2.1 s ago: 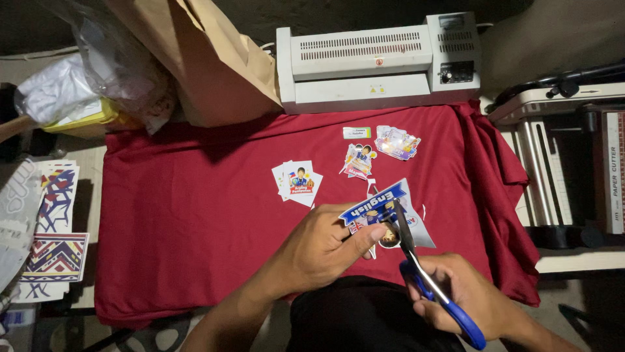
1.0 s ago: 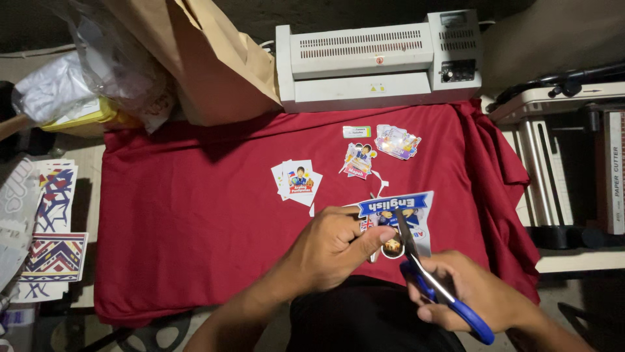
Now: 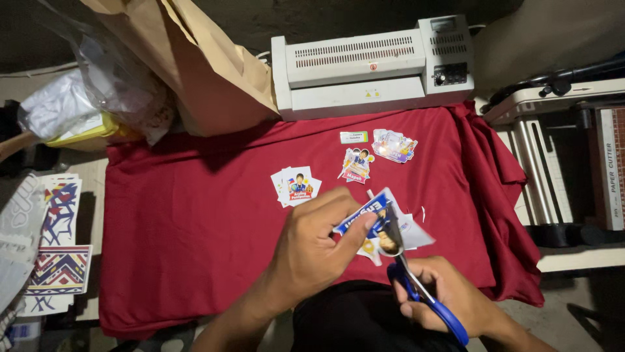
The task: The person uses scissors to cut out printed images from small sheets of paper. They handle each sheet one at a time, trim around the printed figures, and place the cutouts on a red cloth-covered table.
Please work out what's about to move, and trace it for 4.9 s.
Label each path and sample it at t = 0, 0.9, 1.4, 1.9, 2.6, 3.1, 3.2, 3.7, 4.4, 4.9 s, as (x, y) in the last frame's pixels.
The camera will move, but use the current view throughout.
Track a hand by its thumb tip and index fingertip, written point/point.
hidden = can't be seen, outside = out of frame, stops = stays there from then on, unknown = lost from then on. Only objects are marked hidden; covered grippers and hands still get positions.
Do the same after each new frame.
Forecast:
blue "English" picture cutout: (377, 225) (386, 241) (409, 247) (385, 252) (376, 264) (380, 265) (384, 267) (398, 266) (396, 263) (405, 254)
left hand: (370, 218)/(360, 227) (381, 220)/(374, 220) (389, 231)/(377, 242) (384, 232)/(366, 228) (383, 246)/(352, 238) (382, 246)/(352, 240) (383, 245)/(355, 243) (384, 245)/(370, 250) (382, 232)/(364, 242) (381, 232)/(369, 242)
right hand: (401, 313)/(410, 305) (403, 308)/(414, 303) (402, 305)/(406, 294) (413, 313)/(419, 303) (421, 321)/(424, 308) (418, 319)/(424, 310) (417, 317)/(418, 306) (407, 313)/(406, 296) (400, 309)/(399, 286) (399, 309)/(395, 290)

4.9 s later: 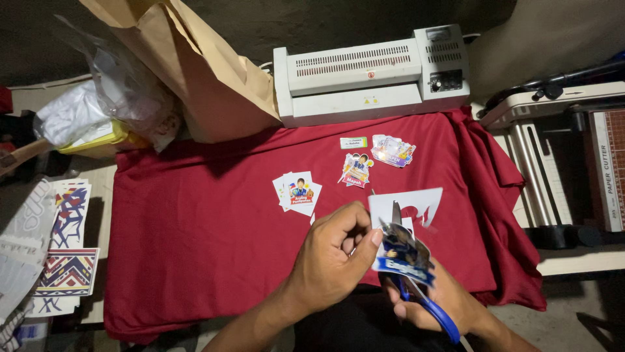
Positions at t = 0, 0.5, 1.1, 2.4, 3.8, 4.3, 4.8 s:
blue-handled scissors: (402, 274) (400, 272) (404, 277) (410, 273) (431, 276) (405, 263) (409, 264)
blue "English" picture cutout: (403, 254) (414, 240) (414, 242) (410, 254) (400, 273) (390, 253) (385, 260)
left hand: (380, 233)/(369, 243) (385, 236)/(395, 234) (386, 236)/(385, 250) (387, 235)/(378, 248) (387, 250)/(361, 262) (379, 232)/(375, 249) (379, 238)/(364, 252)
right hand: (400, 311)/(396, 292) (387, 310)/(388, 294) (393, 309)/(394, 296) (403, 305)/(395, 288) (440, 316)/(435, 307) (396, 305)/(398, 296) (402, 303)/(399, 294)

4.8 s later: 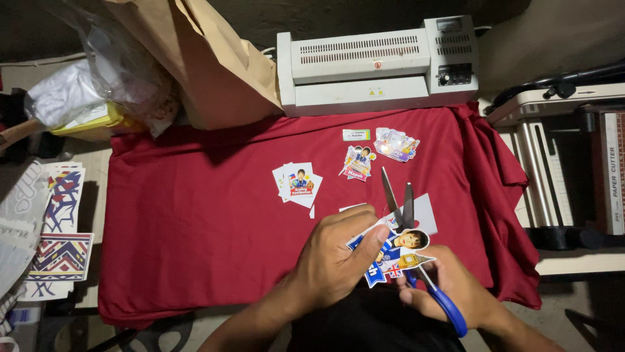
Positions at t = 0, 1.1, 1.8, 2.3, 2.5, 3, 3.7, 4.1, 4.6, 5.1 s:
blue-handled scissors: (412, 256) (422, 260) (396, 251) (401, 250) (404, 248) (409, 254) (409, 256) (413, 256) stops
blue "English" picture cutout: (391, 252) (375, 253) (361, 220) (361, 217) (362, 215) (363, 211) (369, 218) stops
left hand: (385, 229)/(369, 243) (380, 234)/(358, 245) (370, 213)/(373, 216) (372, 213)/(371, 218) (374, 214)/(373, 216) (375, 214)/(364, 220) (381, 223)/(372, 228) (382, 224)/(371, 224) (384, 230)/(375, 230) (384, 229)/(383, 225)
right hand: (403, 295)/(400, 286) (433, 304)/(442, 299) (381, 289)/(385, 282) (398, 289)/(397, 282) (406, 293)/(403, 287) (411, 298)/(420, 295) (401, 297)/(407, 286) (413, 302)/(424, 296) (432, 307)/(437, 296) (426, 311)/(431, 299)

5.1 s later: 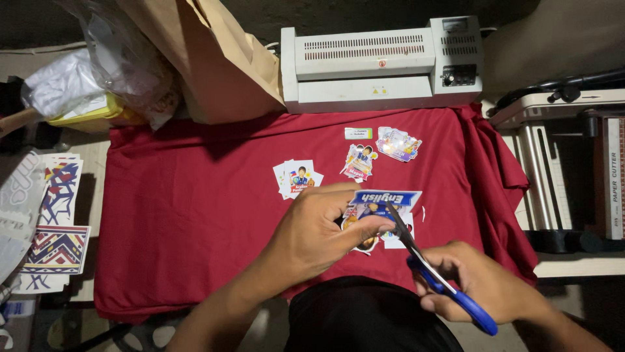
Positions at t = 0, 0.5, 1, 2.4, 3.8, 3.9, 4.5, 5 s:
blue "English" picture cutout: (377, 215) (380, 218) (382, 224) (384, 231) (379, 240) (384, 240) (400, 247) (419, 250)
left hand: (389, 225)/(387, 221) (393, 226)/(386, 228) (395, 224)/(392, 230) (394, 229)/(391, 243) (396, 235)/(392, 241) (391, 237)/(378, 242) (394, 227)/(376, 242) (408, 239)/(417, 242)
right hand: (426, 308)/(432, 296) (411, 305)/(415, 294) (399, 297)/(403, 288) (415, 300)/(421, 293) (436, 298)/(439, 293) (433, 298)/(438, 293) (409, 301)/(407, 285) (395, 293)/(393, 278)

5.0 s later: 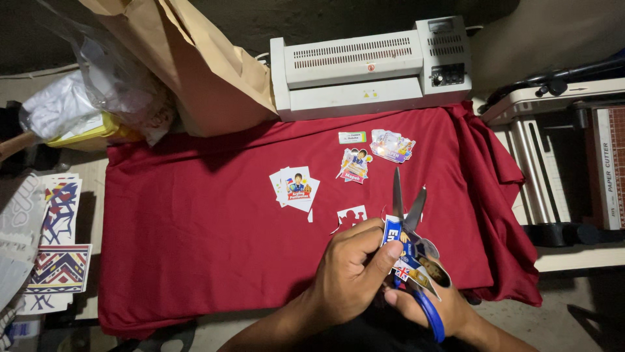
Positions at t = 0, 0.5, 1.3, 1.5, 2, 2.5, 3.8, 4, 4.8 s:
blue-handled scissors: (408, 259) (417, 263) (418, 262) (418, 261) (414, 263) (415, 268) (410, 217) (401, 213) (415, 216)
blue "English" picture cutout: (410, 254) (387, 253) (371, 259) (375, 257) (385, 262) (402, 261) (365, 228) (359, 221) (363, 170)
left hand: (398, 244)/(408, 246) (379, 233)/(371, 246) (375, 238)/(355, 249) (375, 238)/(359, 248) (380, 246)/(365, 254) (393, 246)/(389, 253) (362, 241)/(361, 246) (361, 238)/(363, 239) (340, 184)/(337, 183)
right hand: (393, 298)/(390, 283) (407, 299)/(393, 275) (431, 305)/(436, 302) (425, 304)/(431, 300) (413, 310)/(412, 297) (403, 306)/(397, 293) (385, 239)/(388, 232) (378, 232)/(382, 227) (402, 225)/(408, 223)

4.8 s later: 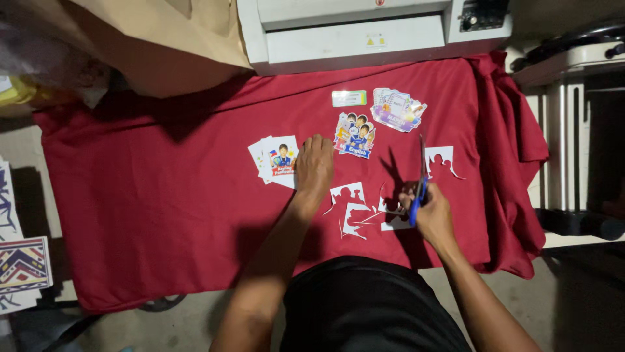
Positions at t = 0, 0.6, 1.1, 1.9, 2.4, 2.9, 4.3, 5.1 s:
blue-handled scissors: (421, 186) (441, 195) (383, 188) (424, 208) (423, 196) (412, 219) (418, 245) (359, 305)
"Araling Panlipunan" picture sheet: (284, 162) (284, 162) (284, 162) (294, 157) (298, 176) (307, 203) (314, 297) (250, 334)
white paper offcut: (439, 159) (439, 159) (411, 163) (418, 153) stops
white paper offcut: (348, 194) (355, 195) (367, 182) (397, 195) (397, 195) (397, 195) hidden hidden
white paper offcut: (356, 219) (358, 218) (370, 215) (397, 233) (397, 233) (397, 233) hidden hidden
white paper offcut: (394, 217) (394, 217) (400, 237) (423, 212) (435, 198) stops
left hand: (333, 148)/(329, 147) (347, 216)/(340, 186) (360, 213)/(366, 192) (297, 162)/(269, 146) (287, 174)/(273, 174) (297, 202)/(287, 208) (327, 300)/(343, 278) (300, 294)/(300, 295)
right hand: (405, 196)/(412, 193) (428, 210)/(443, 203) (395, 202)/(399, 186) (412, 225)/(427, 204) (412, 213)/(424, 195) (413, 231)/(417, 210) (375, 286)/(380, 258) outside/(346, 335)

